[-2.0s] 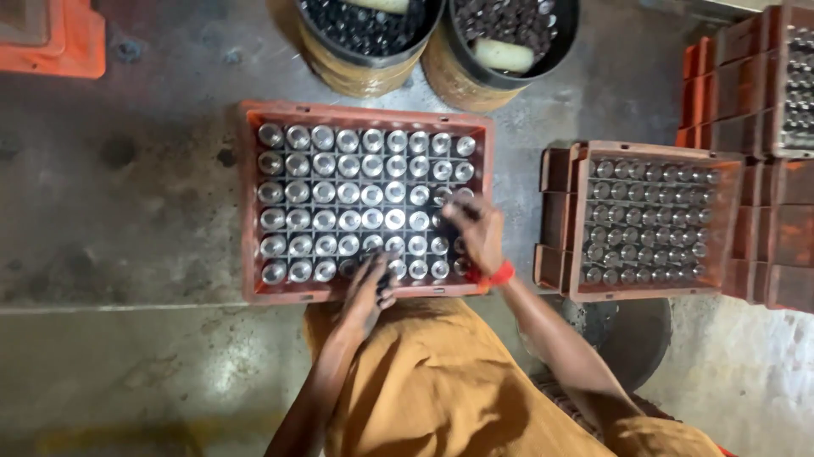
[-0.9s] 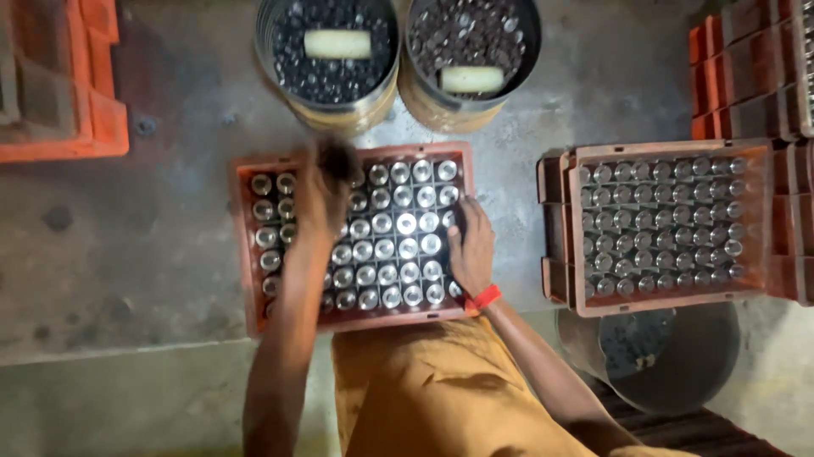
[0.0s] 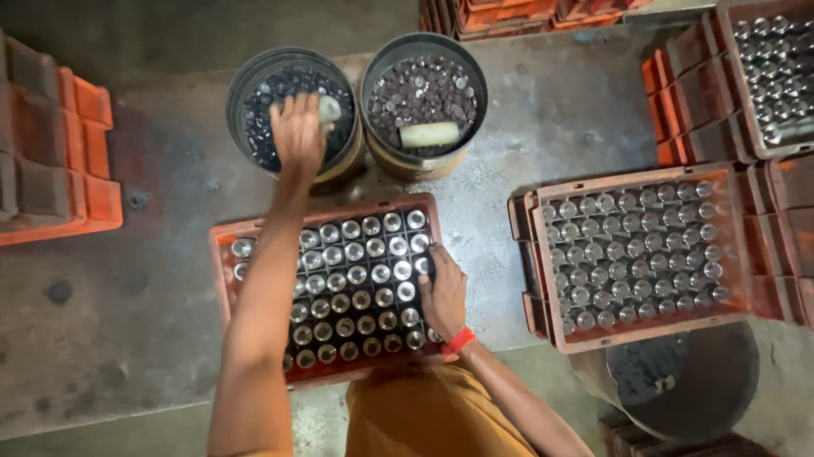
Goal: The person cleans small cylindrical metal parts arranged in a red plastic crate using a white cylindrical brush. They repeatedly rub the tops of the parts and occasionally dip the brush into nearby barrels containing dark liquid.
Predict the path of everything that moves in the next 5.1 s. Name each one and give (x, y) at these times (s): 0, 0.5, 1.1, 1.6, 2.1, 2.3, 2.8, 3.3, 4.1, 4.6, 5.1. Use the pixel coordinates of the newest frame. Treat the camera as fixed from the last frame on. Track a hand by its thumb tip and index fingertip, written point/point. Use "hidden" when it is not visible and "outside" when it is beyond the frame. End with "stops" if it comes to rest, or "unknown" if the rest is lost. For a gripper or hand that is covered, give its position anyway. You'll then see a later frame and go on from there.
red plastic crate of metal cylinders: (331, 289) (349, 275) (345, 274) (352, 273) (351, 276) (351, 276) (354, 281) (356, 283) (364, 280) (360, 278) (353, 281)
white cylindrical tool: (320, 110) (410, 301) (462, 315) (462, 334) (453, 290) (466, 260) (445, 222) (404, 222) (425, 238) (434, 260) (427, 293)
left hand: (332, 123)/(321, 94) (387, 303)/(387, 291) (274, 294)/(237, 287) (261, 265)/(254, 280) (249, 269)/(231, 275) (245, 273)/(225, 280) (247, 274)/(229, 280) (250, 273)/(233, 281) (261, 271)/(241, 274) (255, 272)/(228, 274) (249, 276)/(200, 276)
right hand: (422, 277)/(433, 249) (432, 333)/(445, 277) (471, 310)/(485, 278) (454, 339)/(455, 320) (448, 292)/(456, 271) (459, 269)/(476, 247) (449, 224)/(461, 196) (411, 224)/(409, 200) (428, 239)/(440, 215) (434, 266)/(446, 246) (426, 300)/(432, 283)

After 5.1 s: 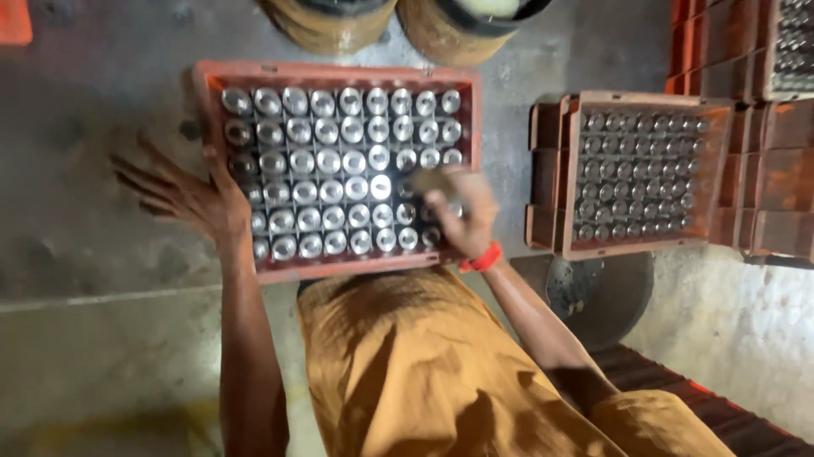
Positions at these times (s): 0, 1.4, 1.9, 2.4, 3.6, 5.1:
white cylindrical tool: (443, 184) (447, 237) (406, 207) (380, 242) (391, 137) (353, 78)
left hand: (209, 146)/(133, 138) (204, 145)/(149, 143) (217, 143)/(159, 140) (215, 148)/(162, 144) (189, 232)/(152, 229) (184, 237)/(155, 234)
right hand: (431, 196)/(443, 177) (435, 258)/(452, 242) (392, 224)/(404, 199) (376, 261)/(371, 249) (385, 154)/(400, 122) (344, 99)/(360, 58)

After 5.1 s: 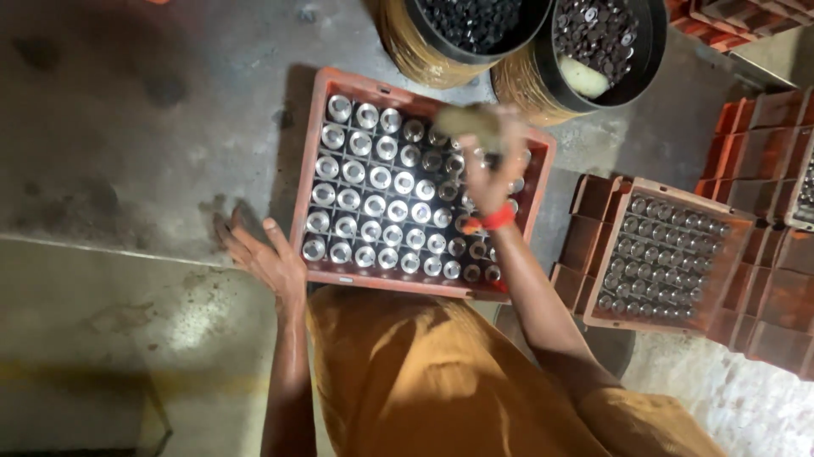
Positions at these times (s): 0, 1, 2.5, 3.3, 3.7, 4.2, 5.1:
white cylindrical tool: (468, 123) (432, 157) (406, 235) (413, 269) (430, 235) (372, 249) (372, 274)
left hand: (269, 219)/(238, 207) (282, 215)/(256, 198) (280, 221)/(256, 202) (285, 223)/(263, 203) (286, 224)/(265, 204) (282, 227)/(276, 210) (287, 227)/(288, 213)
right hand: (453, 138)/(480, 108) (428, 167)/(447, 135) (391, 254)/(404, 232) (403, 286)/(411, 270) (424, 245)/(443, 222) (364, 265)/(371, 239) (364, 293)/(367, 276)

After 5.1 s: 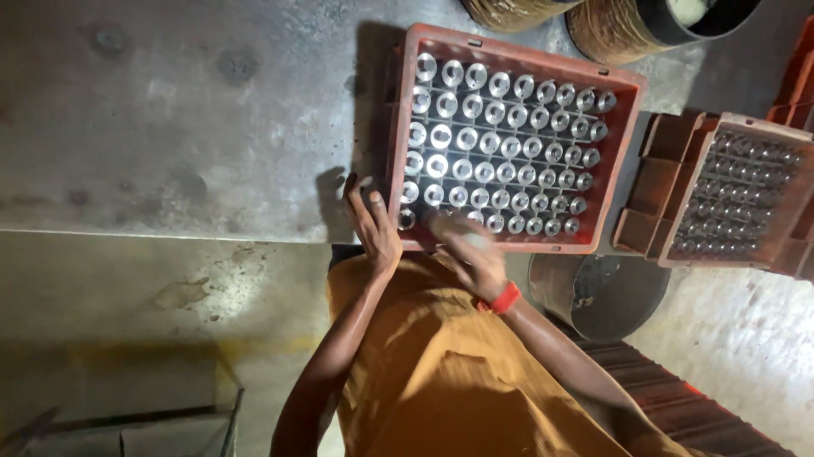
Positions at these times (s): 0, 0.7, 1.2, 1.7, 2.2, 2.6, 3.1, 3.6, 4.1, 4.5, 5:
white cylindrical tool: (460, 232) (465, 164) (468, 141) (508, 103) (456, 72) (498, 75) (496, 114) (488, 149) (511, 167) (564, 227) (604, 217)
left hand: (374, 192)/(367, 178) (381, 195)/(374, 180) (383, 201)/(375, 185) (385, 203)/(376, 186) (388, 204)/(377, 187) (392, 203)/(382, 184) (391, 208)/(383, 189) (393, 210)/(382, 191) (383, 206)/(366, 189) (348, 200)/(316, 191) (320, 193)/(299, 197)
right hand: (450, 251)/(461, 235) (458, 179)/(484, 153) (463, 161)/(492, 133) (482, 121)/(522, 95) (438, 92)/(460, 55) (481, 98)/(513, 64) (475, 131)/(509, 100) (462, 173)/(487, 148) (490, 185)/(507, 154) (540, 239)/(556, 214) (588, 226)/(608, 195)

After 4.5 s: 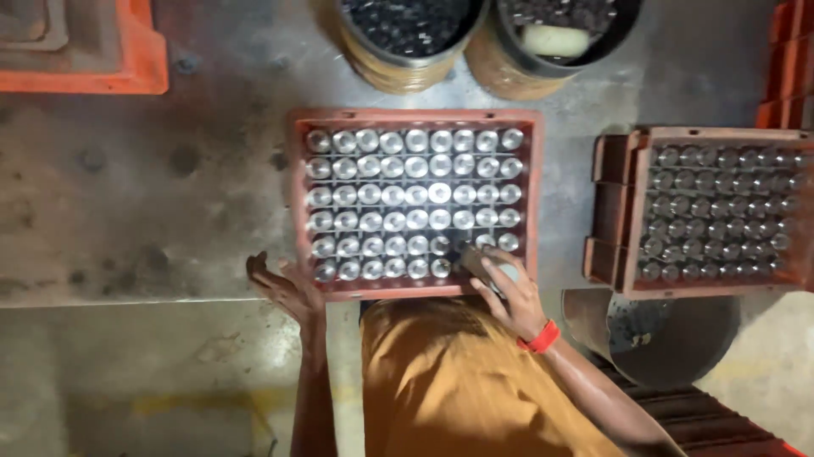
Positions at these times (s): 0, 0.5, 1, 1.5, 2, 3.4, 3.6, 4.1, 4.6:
white cylindrical tool: (488, 267) (539, 252) (504, 189) (515, 151) (589, 11) (426, 4) stops
small metal cylinder: (318, 141) (318, 141) (318, 141) (318, 141) (318, 141) (320, 131) (325, 133) (323, 194) (315, 137)
small metal cylinder: (343, 141) (343, 141) (343, 141) (343, 141) (343, 141) (345, 135) (344, 137) (394, 189) (341, 137)
left hand: (287, 259)/(263, 254) (257, 256)/(249, 261) (257, 253)/(247, 258) (278, 253)/(273, 249) (266, 232)/(238, 220) (335, 131)/(308, 107) (330, 121)/(311, 99) (340, 177)/(328, 161) (343, 171)/(342, 155)
right hand: (474, 281)/(480, 254) (528, 262)/(541, 228) (492, 199)/(501, 171) (511, 154)/(545, 124) outside (338, 134)/(345, 117) (339, 133)/(335, 114) (404, 148)/(397, 151) (385, 162)/(384, 145)

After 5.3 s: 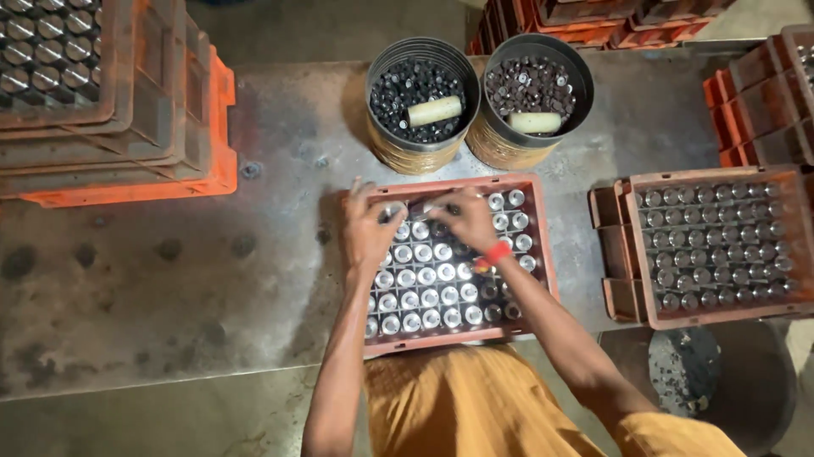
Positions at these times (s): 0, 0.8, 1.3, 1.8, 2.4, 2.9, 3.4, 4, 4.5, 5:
small metal cylinder: (436, 209) hidden hidden (417, 209) stops
small metal cylinder: (457, 205) (457, 204) (480, 200) (457, 205) stops
small metal cylinder: (496, 201) (496, 201) (496, 201) (496, 201) (493, 199) (518, 205) (495, 203) stops
small metal cylinder: (515, 198) (515, 198) (515, 198) (515, 198) hidden hidden (512, 198) (556, 204) (516, 199) (516, 199)
left hand: (403, 208)/(390, 200) (433, 216)/(424, 206) (425, 190)/(411, 184) (436, 219)/(438, 203) (477, 191)/(461, 187) (476, 196)/(466, 189) (443, 247)/(443, 239) (391, 287)/(391, 281) (385, 293)/(386, 287) (368, 243)/(349, 221)
right hand: (434, 207)/(436, 195) (455, 210)/(460, 199) (500, 180)/(494, 174) (474, 217)/(472, 204) (480, 201)/(485, 188) (495, 212)/(503, 194) (505, 202)/(518, 184) (589, 180)/(559, 182) (510, 242)/(509, 211) (376, 240)/(378, 228)

